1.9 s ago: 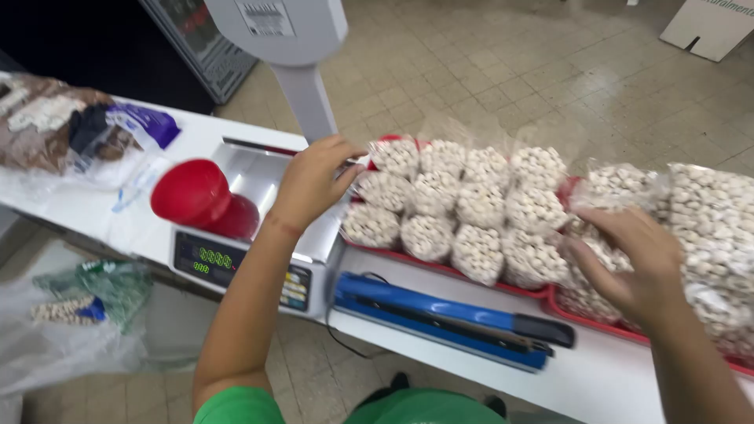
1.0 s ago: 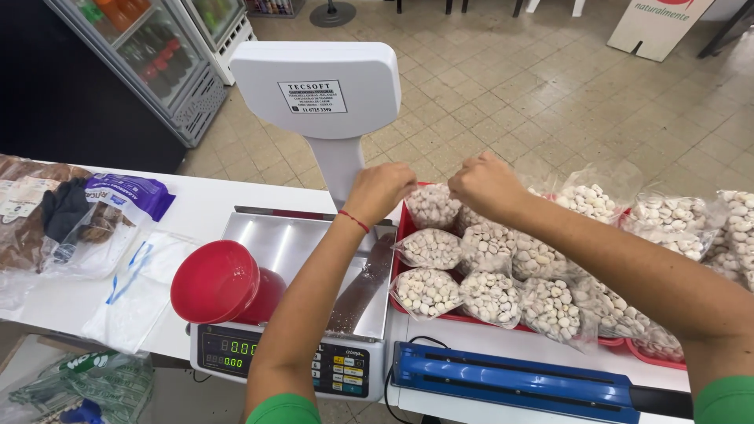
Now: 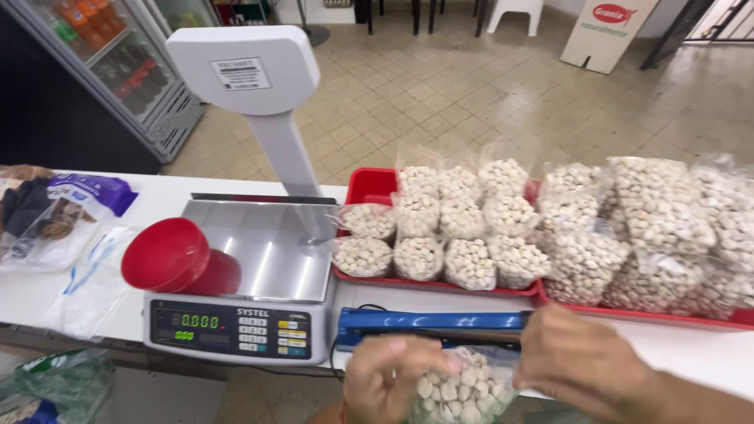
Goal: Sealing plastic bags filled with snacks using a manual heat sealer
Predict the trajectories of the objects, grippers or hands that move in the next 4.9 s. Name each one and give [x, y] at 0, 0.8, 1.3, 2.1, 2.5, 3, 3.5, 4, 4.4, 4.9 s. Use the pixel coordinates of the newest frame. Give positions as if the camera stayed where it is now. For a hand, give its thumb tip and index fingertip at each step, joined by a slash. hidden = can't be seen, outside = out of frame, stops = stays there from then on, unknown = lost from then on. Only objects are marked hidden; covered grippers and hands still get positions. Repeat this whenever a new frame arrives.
clear bag of white snacks: [459, 389] [535, 395] [567, 398] [610, 385] [636, 372] [633, 385] [611, 397] stops
left hand: [421, 370]/[403, 336] [487, 355]/[490, 333] [513, 365]/[514, 342] outside/[547, 362] [557, 397]/[555, 383] outside/[555, 359] outside/[567, 349] [586, 374]/[583, 368] [585, 375]/[579, 370] [576, 370]/[577, 365]
right hand: [517, 390]/[510, 380] [565, 388]/[566, 382] [594, 378]/[609, 382] [703, 357]/[688, 366] [731, 346]/[724, 350] [732, 368]/[718, 371] [692, 386]/[680, 387] [671, 391]/[657, 380] [657, 382]/[658, 385] [657, 377]/[652, 380]

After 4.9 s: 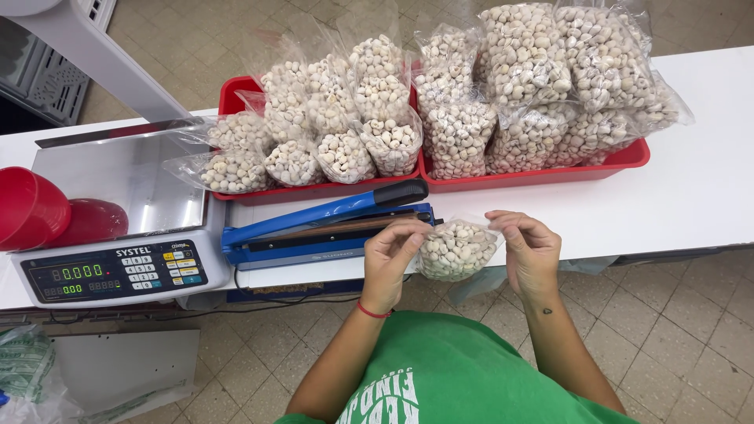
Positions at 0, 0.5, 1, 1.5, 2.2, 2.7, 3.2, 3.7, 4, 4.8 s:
clear bag of white snacks: [456, 250] [455, 248] [415, 269] [336, 306] [324, 286] [304, 285] [304, 286] [317, 284] [326, 286] [325, 286]
left hand: [422, 233]/[427, 229] [429, 236]/[427, 236] [363, 263]/[365, 261] [282, 266]/[324, 253] [284, 256]/[330, 254] [276, 252]/[328, 251] [275, 246]/[332, 252] [274, 247]/[334, 249] [284, 255]/[339, 253] [284, 253]/[336, 256]
right hand: [506, 225]/[504, 229] [489, 227]/[489, 231] [451, 261]/[453, 267] [359, 245]/[365, 248] [358, 215]/[366, 213] [299, 257]/[277, 241] [294, 262]/[269, 241] [326, 260]/[307, 229] [412, 191]/[409, 188] [385, 208]/[394, 211]

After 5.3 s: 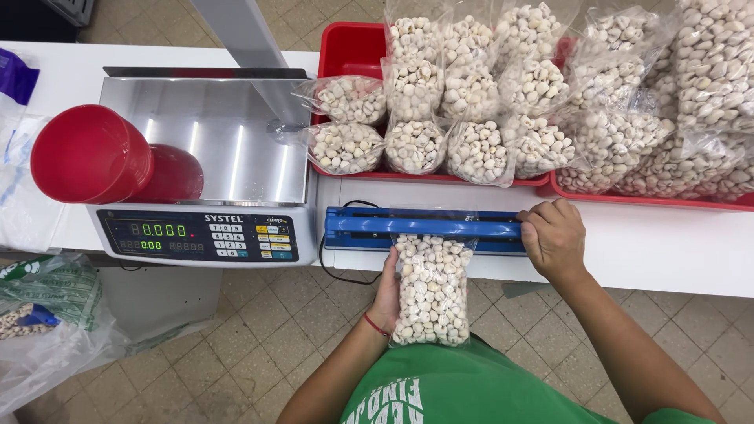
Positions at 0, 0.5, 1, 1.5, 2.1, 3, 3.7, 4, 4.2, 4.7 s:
right hand: [524, 224]/[520, 220] [525, 223]/[520, 220] [577, 207]/[537, 194] [479, 278]/[469, 231] [454, 282]/[432, 238] [421, 283]/[387, 241] [468, 281]/[448, 230] [495, 245]/[491, 221] [475, 230]/[483, 216] [472, 232]/[478, 217]

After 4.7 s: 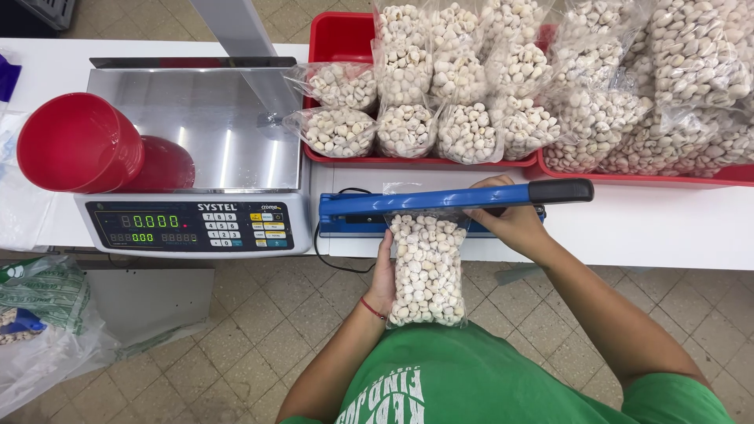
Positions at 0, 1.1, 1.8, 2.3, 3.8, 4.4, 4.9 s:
clear bag of white snacks: [428, 269] [489, 277] [505, 36] outside [348, 47] stops
clear bag of white snacks: [342, 86] [342, 86] [342, 86] [342, 86] [486, 206] [491, 252] [489, 254]
left hand: [391, 230]/[437, 235] [483, 332]/[464, 247] [482, 82]/outside [360, 29]/outside [440, 153]/[483, 161] [474, 238]/[481, 240] [482, 258]/[481, 242]
right hand: [465, 208]/[471, 194] [551, 249]/[565, 214] [493, 89]/outside outside [613, 132]/[594, 134] [548, 239]/[546, 238] [533, 243]/[526, 245]

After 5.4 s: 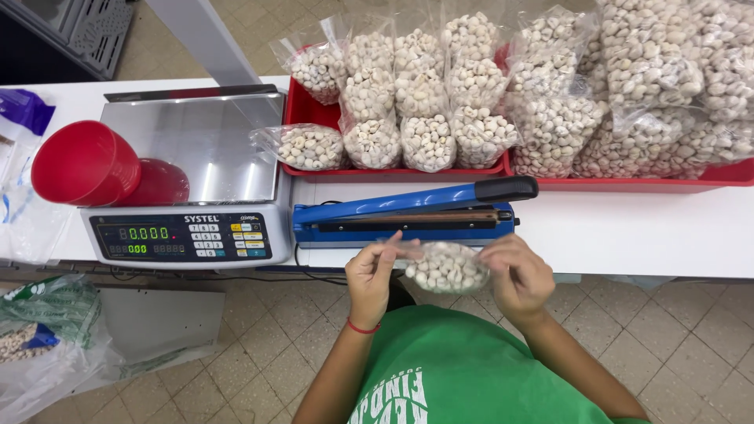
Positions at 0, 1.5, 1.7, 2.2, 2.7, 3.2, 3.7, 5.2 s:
clear bag of white snacks: [447, 267] [407, 275] [406, 275] [405, 282] [401, 279] [404, 279] stops
blue heat sealer with lever arm: [406, 211] [406, 211] [406, 211] [406, 211] [406, 211] [406, 211] [376, 210] [395, 217]
left hand: [392, 247]/[405, 256] [375, 240]/[415, 241] [376, 244]/[415, 243] [375, 245]/[413, 246] [375, 242]/[412, 246] [375, 243]/[413, 248] [375, 247]/[420, 246] [375, 238]/[415, 244]
right hand: [494, 262]/[484, 267] [439, 245]/[431, 231] [439, 253]/[418, 227] [411, 262]/[376, 236] [397, 251]/[356, 225] [415, 260]/[372, 223] [549, 196]/[520, 189] [483, 209]/[482, 210]

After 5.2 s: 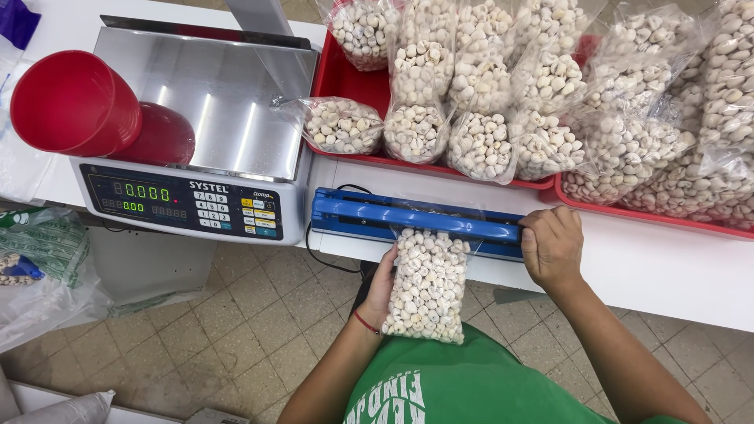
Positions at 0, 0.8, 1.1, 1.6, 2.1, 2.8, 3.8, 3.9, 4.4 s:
left hand: [400, 241]/[440, 251] [398, 240]/[440, 248] [396, 240]/[437, 249] [397, 241]/[440, 247] [397, 243]/[440, 255] [397, 242]/[440, 251] [398, 245]/[440, 250] [399, 245]/[443, 250] [390, 259]/[446, 259]
right hand: [526, 230]/[521, 227] [518, 248]/[507, 212] [480, 275]/[473, 226] [448, 278]/[427, 224] [415, 266]/[386, 224] [487, 294]/[450, 238] [474, 236]/[485, 207] [473, 235]/[483, 212] [480, 241]/[491, 224]

